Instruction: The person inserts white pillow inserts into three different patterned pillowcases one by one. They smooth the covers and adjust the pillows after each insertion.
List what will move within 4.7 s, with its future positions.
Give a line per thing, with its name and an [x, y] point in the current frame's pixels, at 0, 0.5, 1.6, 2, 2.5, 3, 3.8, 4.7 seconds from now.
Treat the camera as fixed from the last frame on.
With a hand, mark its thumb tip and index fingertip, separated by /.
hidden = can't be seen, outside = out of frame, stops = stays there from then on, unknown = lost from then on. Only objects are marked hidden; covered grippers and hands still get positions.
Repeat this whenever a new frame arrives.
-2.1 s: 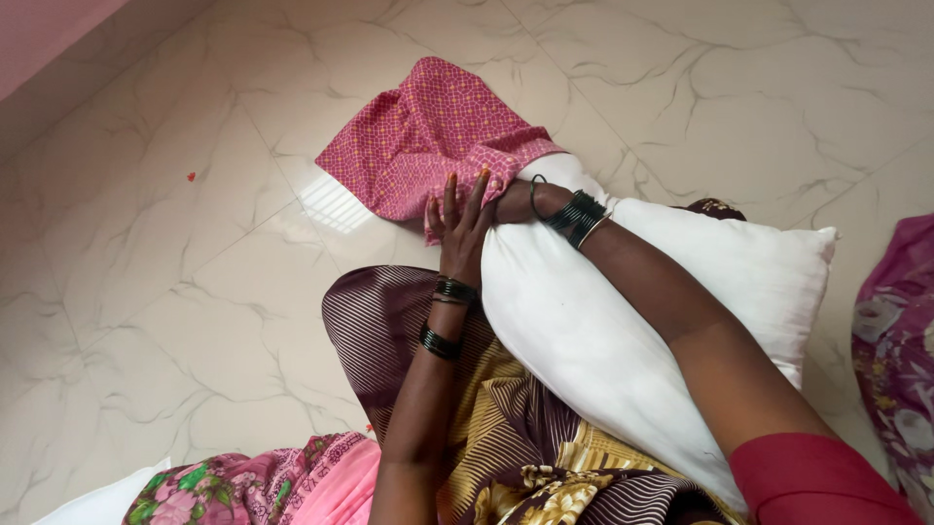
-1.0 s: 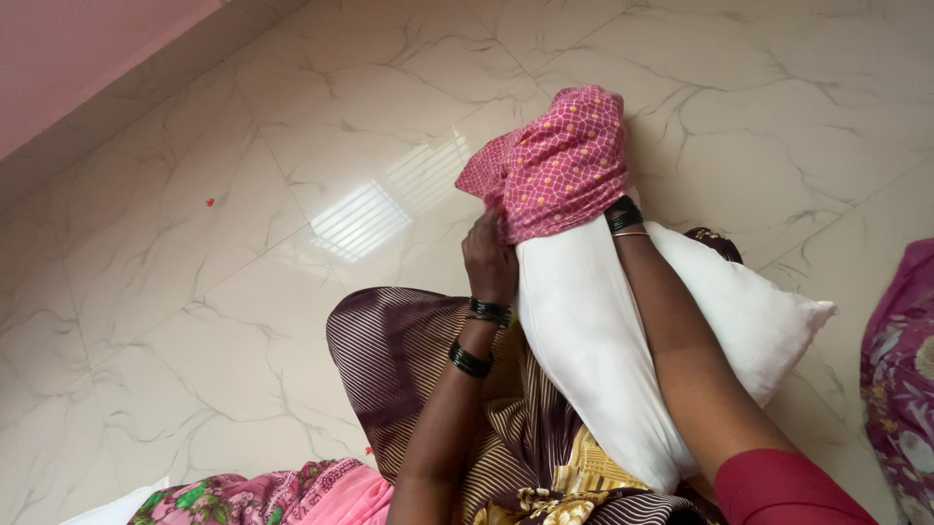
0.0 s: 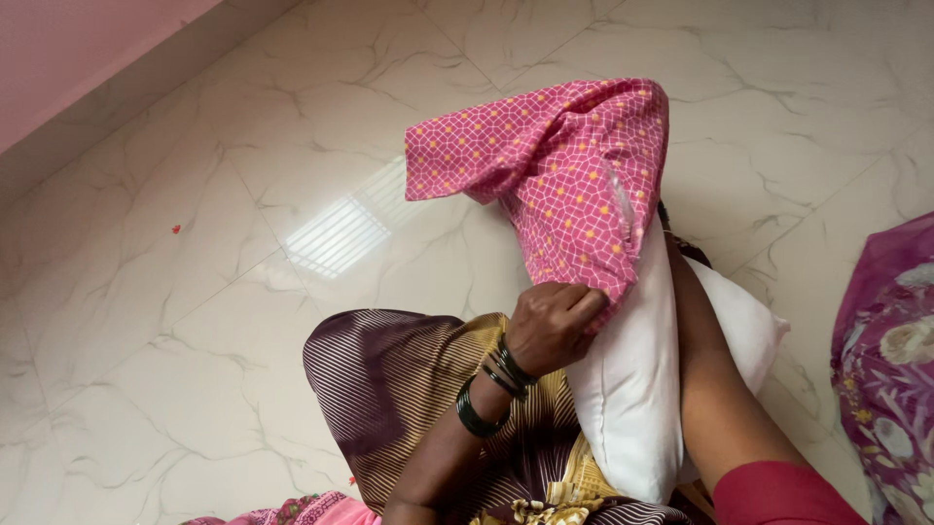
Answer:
white pillow insert: [642, 335] [584, 332] [572, 314] [570, 351] [587, 390] [590, 321] [602, 332] [580, 321]
dark pink patterned pillowcase: [569, 175] [480, 201] [454, 191] [429, 229] [513, 246] [566, 182] [502, 202] [538, 115]
left hand: [581, 308]/[587, 298] [469, 305]/[474, 291] [448, 229]/[427, 222] [572, 174]/[558, 162] [665, 314]/[654, 310] [467, 265]/[451, 239] [566, 255]/[565, 249] [461, 231]/[445, 208]
right hand: [551, 196]/[545, 184] [476, 242]/[468, 235] [559, 178]/[556, 170] [532, 209]/[537, 187] [544, 259]/[547, 230] [602, 177]/[613, 145] [528, 248]/[531, 208] [570, 216]/[578, 186]

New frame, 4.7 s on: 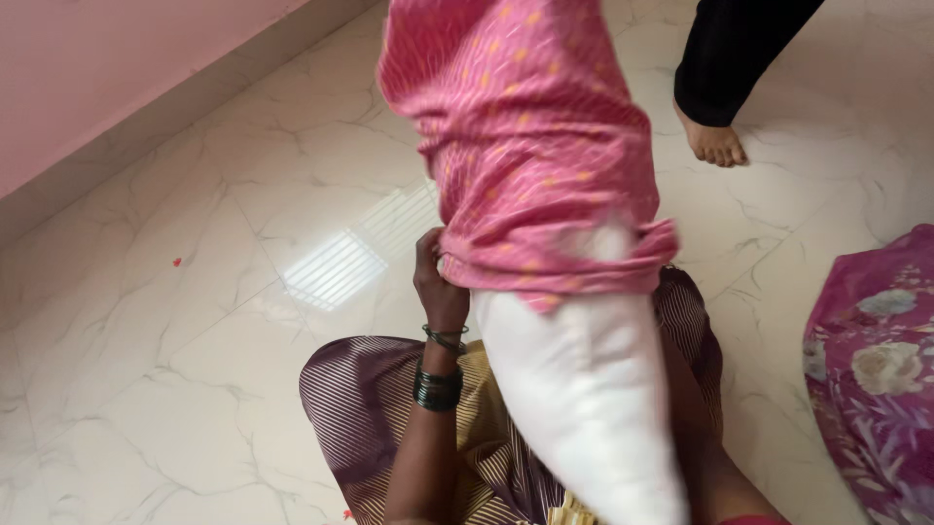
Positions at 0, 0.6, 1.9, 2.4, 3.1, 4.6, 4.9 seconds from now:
white pillow insert: [569, 335] [562, 357] [658, 264] [550, 288] [549, 278] [451, 311] [447, 304]
dark pink patterned pillowcase: [525, 146] [505, 237] [533, 175] [496, 165] [488, 167] [485, 199] [472, 187]
left hand: [456, 251]/[441, 230] [442, 309]/[427, 310] [542, 369]/[535, 365] [488, 260]/[478, 224] [511, 306]/[473, 268] [551, 326]/[525, 288] [518, 309]/[492, 257]
right hand: [557, 238]/[564, 211] [586, 340]/[589, 315] [563, 246]/[564, 224] [555, 237]/[557, 218] [542, 243]/[543, 223] [552, 275]/[549, 260] [528, 250]/[525, 239]

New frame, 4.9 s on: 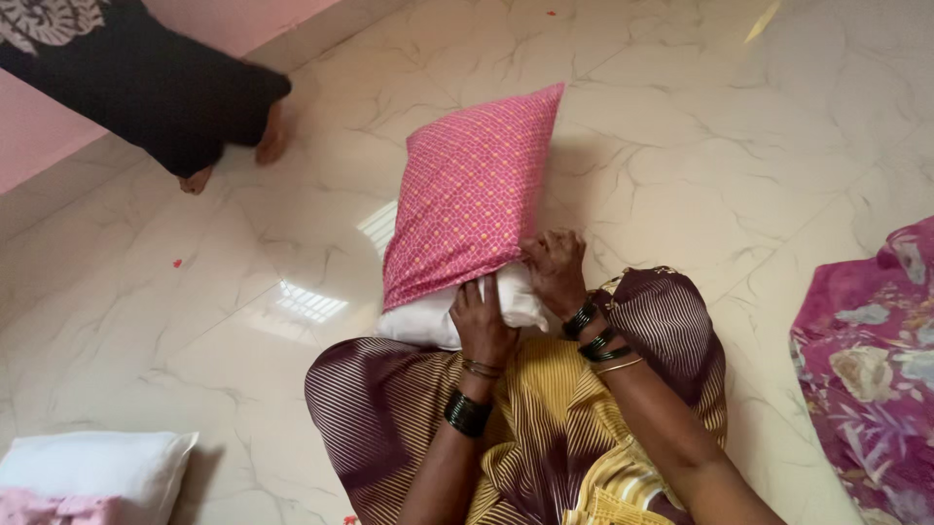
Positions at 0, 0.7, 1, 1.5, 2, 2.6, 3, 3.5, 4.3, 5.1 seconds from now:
white pillow insert: [445, 314] [553, 342] [544, 326] [524, 310] [505, 293] hidden hidden hidden hidden hidden
dark pink patterned pillowcase: [470, 193] [477, 246] [481, 203] [485, 209] [465, 198] [490, 201] [517, 187] [475, 196] [460, 227] [461, 232]
left hand: [517, 317]/[491, 264] [116, 435]/[125, 392] [224, 392]/[231, 363] [500, 315]/[509, 311] [465, 291]/[475, 283] [460, 297]/[483, 300] [454, 287]/[456, 285] [383, 288]/[372, 276] [436, 258]/[424, 233] [370, 270]/[371, 265]
right hand: [528, 257]/[524, 246] [374, 397]/[357, 392] [460, 337]/[443, 311] [489, 313]/[490, 305] [531, 288]/[545, 259] [478, 349]/[484, 334] [485, 363]/[491, 361] [500, 344]/[506, 338] [533, 237]/[538, 208] [566, 221]/[567, 205]

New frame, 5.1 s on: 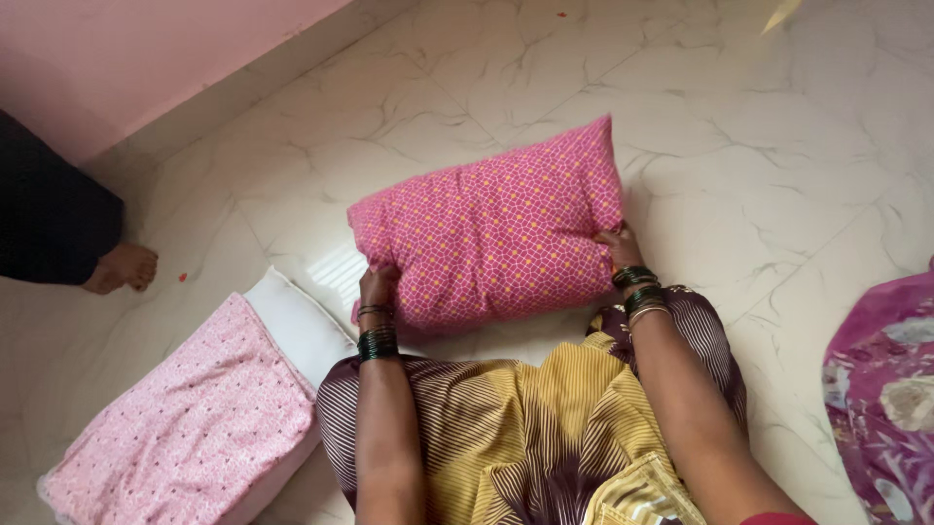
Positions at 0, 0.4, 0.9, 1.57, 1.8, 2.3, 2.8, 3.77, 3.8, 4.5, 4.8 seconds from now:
dark pink patterned pillowcase: [489, 233] [501, 237] [497, 244] [550, 210] [552, 206] [476, 189] [474, 191] [471, 197] [473, 197] [562, 293] [555, 291]
left hand: [394, 267]/[395, 261] [319, 282]/[319, 277] [375, 280]/[343, 279] [438, 277]/[416, 261] [477, 300]/[449, 261] [452, 292]/[424, 283] [481, 293]/[486, 286] [439, 313]/[433, 313] [437, 313]/[430, 315] [463, 385]/[444, 380] [442, 385]/[436, 376]
right hand: [598, 229]/[600, 212] [662, 211]/[651, 207] [620, 234]/[630, 222] [595, 238]/[634, 216] [577, 237]/[602, 200] [616, 214]/[616, 204] [609, 257]/[612, 251] [607, 250]/[603, 247] [608, 248]/[604, 245] [753, 346]/[750, 337] [732, 354]/[748, 357]

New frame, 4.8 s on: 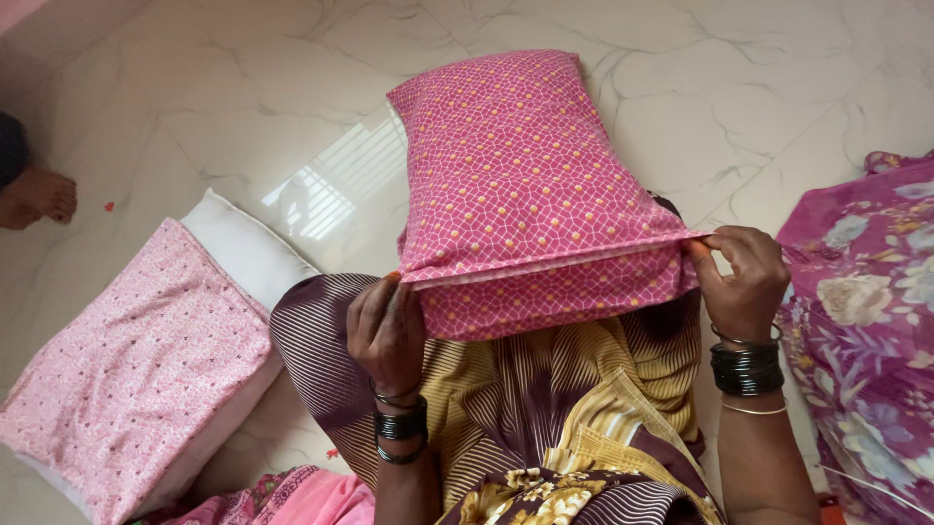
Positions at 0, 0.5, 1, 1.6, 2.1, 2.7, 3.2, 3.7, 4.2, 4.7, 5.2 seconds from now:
dark pink patterned pillowcase: [522, 187] [526, 189] [544, 187] [532, 201] [508, 211] [508, 198] [514, 195] [503, 165] [454, 82] [453, 91] [435, 110]
left hand: [411, 286]/[403, 277] [405, 286]/[392, 298] [415, 291]/[414, 292] [419, 308]/[415, 308] [411, 296]/[408, 296] [383, 325]/[385, 315] [380, 330]/[386, 327] [444, 269]/[475, 218] [373, 174]/[356, 163] [399, 197]/[369, 167] [382, 157]/[362, 129]
right hand: [695, 244]/[709, 245] [675, 246]/[699, 248] [705, 267]/[699, 254] [564, 305]/[565, 279] [528, 322]/[523, 310] [583, 308]/[580, 299] [613, 340]/[611, 329] [573, 189]/[599, 149] [532, 137]/[537, 124] [614, 79]/[615, 83] [594, 154]/[612, 140]

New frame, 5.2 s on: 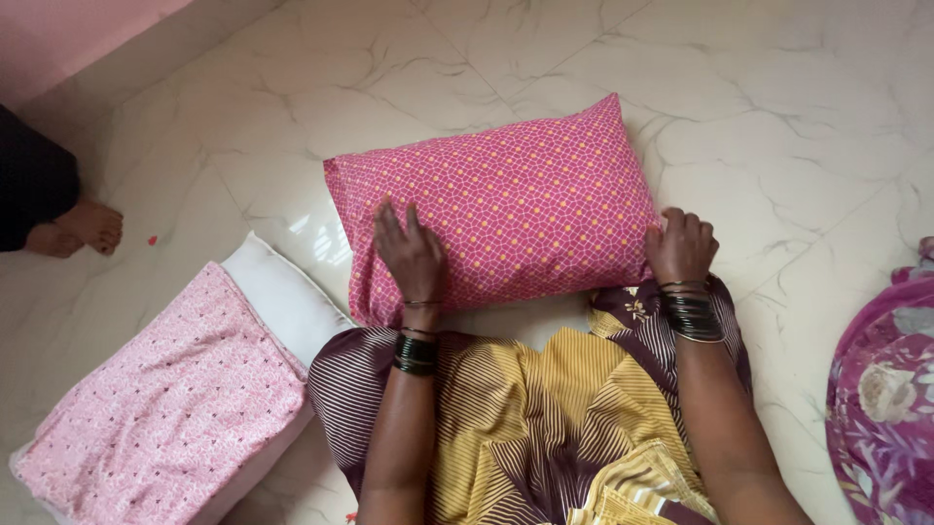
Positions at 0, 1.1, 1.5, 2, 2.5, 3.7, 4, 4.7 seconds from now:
left hand: [429, 226]/[412, 200] [473, 242]/[454, 217] [472, 245]/[454, 218] [469, 241]/[451, 210] [385, 277]/[377, 282] [462, 243]/[433, 219] [462, 250]/[431, 226] [460, 254]/[418, 241]
right hand: [645, 230]/[663, 216] [517, 223]/[525, 194] [533, 221]/[535, 189] [539, 215]/[540, 182] [556, 200]/[554, 170] [529, 217]/[534, 181] [573, 150]/[602, 128] [586, 143]/[604, 117]

